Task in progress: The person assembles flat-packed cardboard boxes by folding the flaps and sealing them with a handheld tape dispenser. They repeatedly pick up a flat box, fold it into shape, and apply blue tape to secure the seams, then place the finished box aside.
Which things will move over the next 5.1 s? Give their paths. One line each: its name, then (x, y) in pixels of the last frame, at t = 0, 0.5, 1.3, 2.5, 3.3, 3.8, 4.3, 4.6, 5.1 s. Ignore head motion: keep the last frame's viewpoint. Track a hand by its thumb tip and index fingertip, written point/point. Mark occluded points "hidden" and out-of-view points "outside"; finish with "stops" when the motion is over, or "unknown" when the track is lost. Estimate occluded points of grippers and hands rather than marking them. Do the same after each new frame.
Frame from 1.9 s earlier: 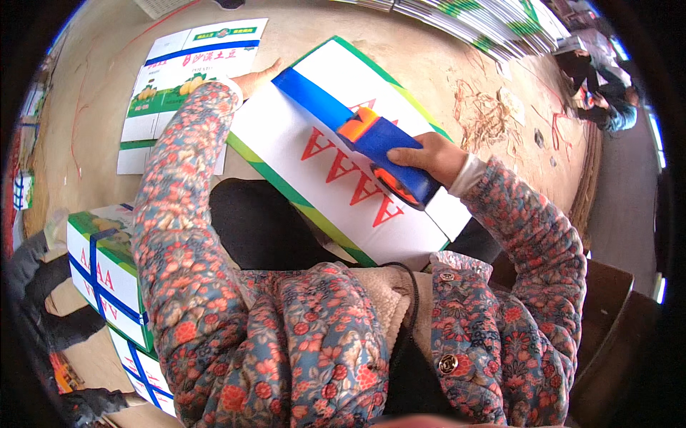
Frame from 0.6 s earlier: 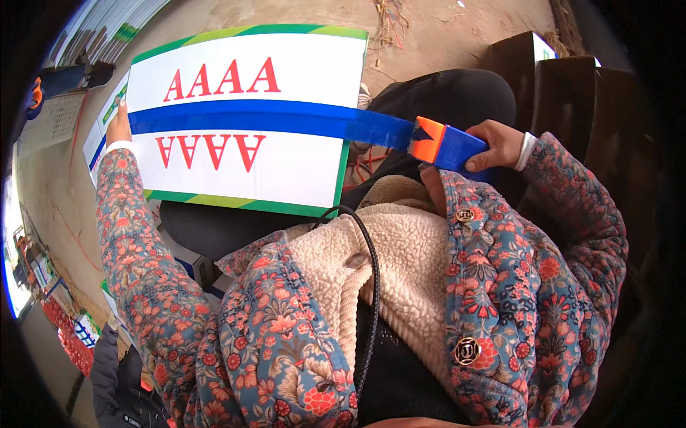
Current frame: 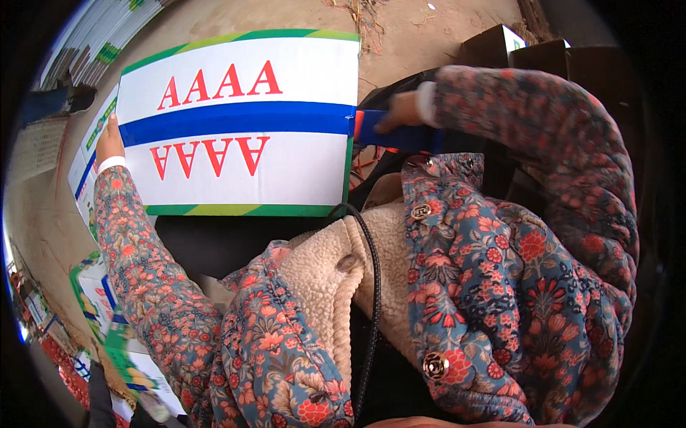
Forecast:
blue and orange tape dispenser: (392, 131) (384, 158) (258, 22) (271, 123) (300, 63) (312, 71) (318, 105) (312, 91) hidden
white and green printed cardboard box: (234, 120) (221, 127) (222, 126) (178, 131) (195, 114) (197, 108) (175, 113) (195, 105) (246, 62)
left hand: (112, 115)/(111, 120) (349, 142)/(350, 97) (255, 198)/(233, 190) (150, 134)/(157, 136) (126, 124)/(127, 134) (126, 118)/(121, 128) (286, 132)/(280, 117) (127, 165)/(138, 166) (157, 163)/(152, 133)
right hand: (380, 134)/(395, 131) (336, 114)/(344, 123) (266, 35)/(275, 22) (312, 138)/(287, 119) (327, 70)/(318, 63) (308, 77)/(323, 71) (296, 108)/(304, 106) (300, 85)/(301, 91) (330, 65)/(328, 65)

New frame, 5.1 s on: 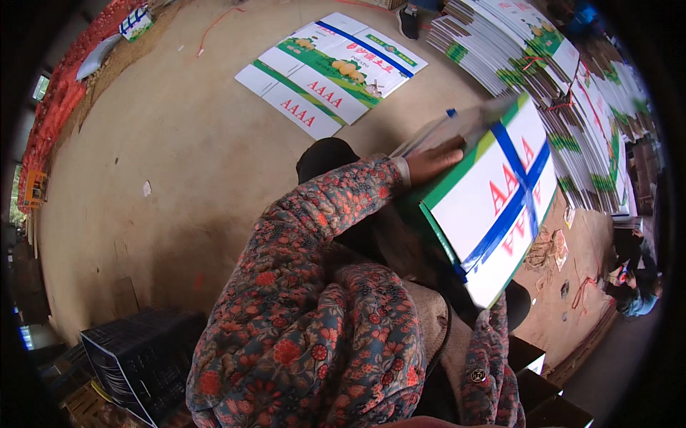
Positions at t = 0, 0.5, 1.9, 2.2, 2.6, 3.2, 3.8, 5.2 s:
blue and orange tape dispenser: hidden hidden (480, 206) (480, 218) (482, 215) (477, 203) (477, 216) (481, 185)
white and green printed cardboard box: (488, 198) (308, 67) (224, 80) stops
white and green printed cardboard box: hidden hidden hidden hidden hidden (350, 47) (334, 78) (400, 173)
flat printed cardboard box: (343, 66) hidden (353, 61) (345, 70) (349, 68) (374, 61) stops
left hand: (454, 156)/(457, 141) (199, 111)/(184, 81) (328, 121)/(327, 117) (324, 110)/(323, 110) (314, 91)/(320, 96) (349, 89)/(346, 90) (320, 129)/(317, 134) (379, 241)/(375, 237)
right hand: (492, 256)/(487, 254) outside (479, 209)/(474, 209) (481, 220)/(475, 221) (482, 217)/(477, 219) (476, 206)/(471, 204) (476, 217)/(470, 217) (466, 205)/(472, 197)

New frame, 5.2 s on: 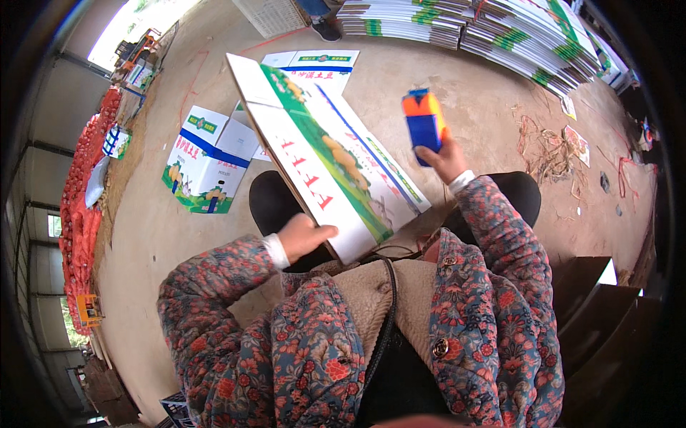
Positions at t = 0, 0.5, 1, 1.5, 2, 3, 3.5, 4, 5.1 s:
blue and orange tape dispenser: (424, 125) (384, 67) (405, 65) (507, 40) (505, 48) (500, 52) (480, 51) (485, 49) (446, 68)
white and green printed cardboard box: (327, 158) (369, 105) (397, 131) (409, 139) (414, 127) (400, 138) (390, 144) (400, 141) (382, 144)
left hand: (337, 221)/(338, 220) (428, 167)/(403, 184) (351, 48)/(351, 56) (312, 182)/(325, 162) (368, 206)/(350, 189) (401, 80)/(396, 83) (380, 38)/(375, 32) (411, 69)/(396, 59) (356, 69)/(351, 61)
right hand: (419, 150)/(426, 141) (367, 100)/(388, 96) (394, 91)/(408, 87) (492, 52)/(504, 54) (486, 62)/(494, 67) (478, 67)/(485, 70) (458, 65)/(477, 67) (465, 67)/(474, 67) (424, 81)/(429, 77)

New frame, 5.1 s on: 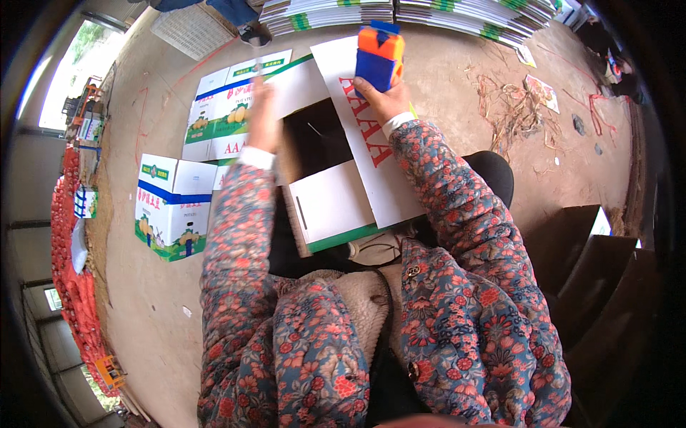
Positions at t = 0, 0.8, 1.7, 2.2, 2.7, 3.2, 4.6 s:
blue and orange tape dispenser: (378, 58) (338, 88) (336, 141) (333, 146) (322, 129) (314, 122) (314, 122)
white and green printed cardboard box: (332, 150) (340, 180) (362, 158) (357, 160) stops
left hand: (277, 90)/(272, 78) (290, 77)/(280, 79) (273, 84)/(281, 83) (298, 105)/(305, 120) (293, 78)/(294, 83) (282, 60)/(278, 67) (284, 54)/(281, 57)
right hand: (355, 81)/(361, 72) (328, 115)/(337, 105) (331, 162)/(341, 154) (329, 167)/(337, 162) (319, 147)/(328, 147) (306, 126)/(320, 141) (305, 123)/(319, 139)

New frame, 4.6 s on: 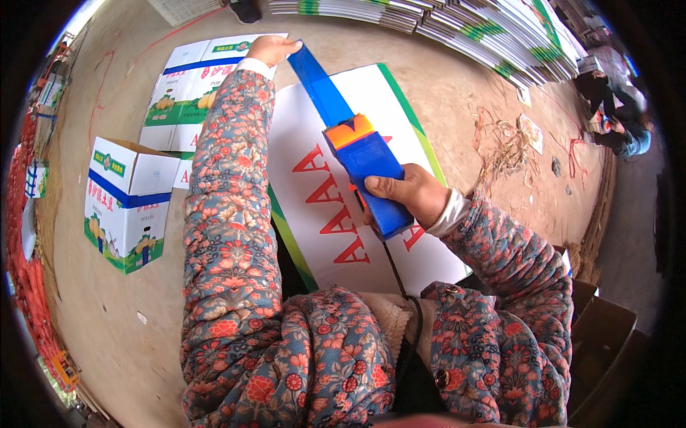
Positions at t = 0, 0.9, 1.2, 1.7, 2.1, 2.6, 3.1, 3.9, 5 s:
blue and orange tape dispenser: (369, 174) (363, 171) (358, 163) (357, 152) (419, 286) (415, 300) (428, 250) (444, 322) (449, 127)
white and green printed cardboard box: (359, 187) (354, 185) (348, 181) (364, 199) (362, 189) (361, 195) (360, 167) (370, 188) (353, 159)
left hand: (301, 44)/(293, 45) (323, 61)/(319, 67) (289, 71)/(274, 70) (285, 98)/(272, 78) (288, 95)/(285, 68) (337, 98)/(327, 64) (366, 85)/(344, 52) (403, 140)/(408, 110) (300, 245)/(289, 223)
right hand: (367, 181)/(364, 191) (356, 169)/(359, 187) (348, 163)/(353, 179) (341, 150)/(349, 152) (416, 304)/(413, 303) (414, 322)/(410, 309) (426, 279)/(426, 259) (442, 340)/(438, 336) (435, 142)/(442, 146)

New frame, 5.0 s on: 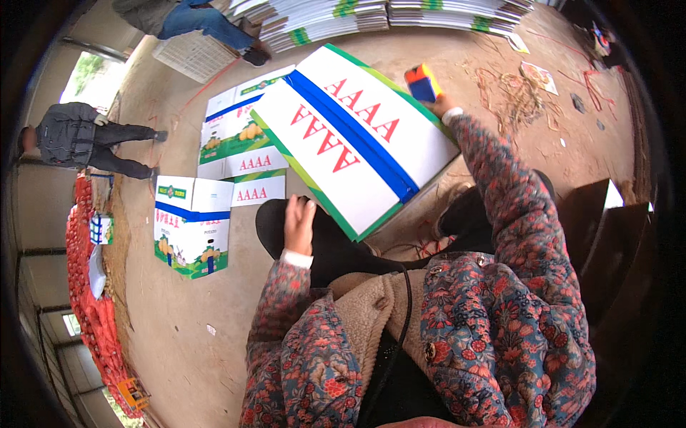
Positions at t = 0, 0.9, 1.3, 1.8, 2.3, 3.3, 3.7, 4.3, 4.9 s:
blue and orange tape dispenser: (423, 85) (422, 186) (407, 197) (426, 184) (449, 207) (465, 183) hidden hidden (233, 215)
white and green printed cardboard box: (354, 137) (359, 134) (359, 134) (359, 134) (367, 142) (358, 132) (429, 153) (211, 163) (200, 296)
left hand: (310, 202)/(304, 191) (359, 135)/(375, 132) (384, 166)/(384, 167) (284, 57)/(277, 62) (326, 89)/(314, 95) (266, 134)/(255, 125) (296, 131)/(318, 120) (130, 249)/(144, 202) (213, 319)/(203, 321)
right hand: (414, 101)/(429, 105) (428, 222)/(423, 203) (414, 230)/(409, 214) (434, 217)/(429, 203) (455, 227)/(449, 222) (461, 166)/(452, 179) (431, 182)/(429, 191) (268, 95)/(276, 88) (230, 227)/(238, 221)

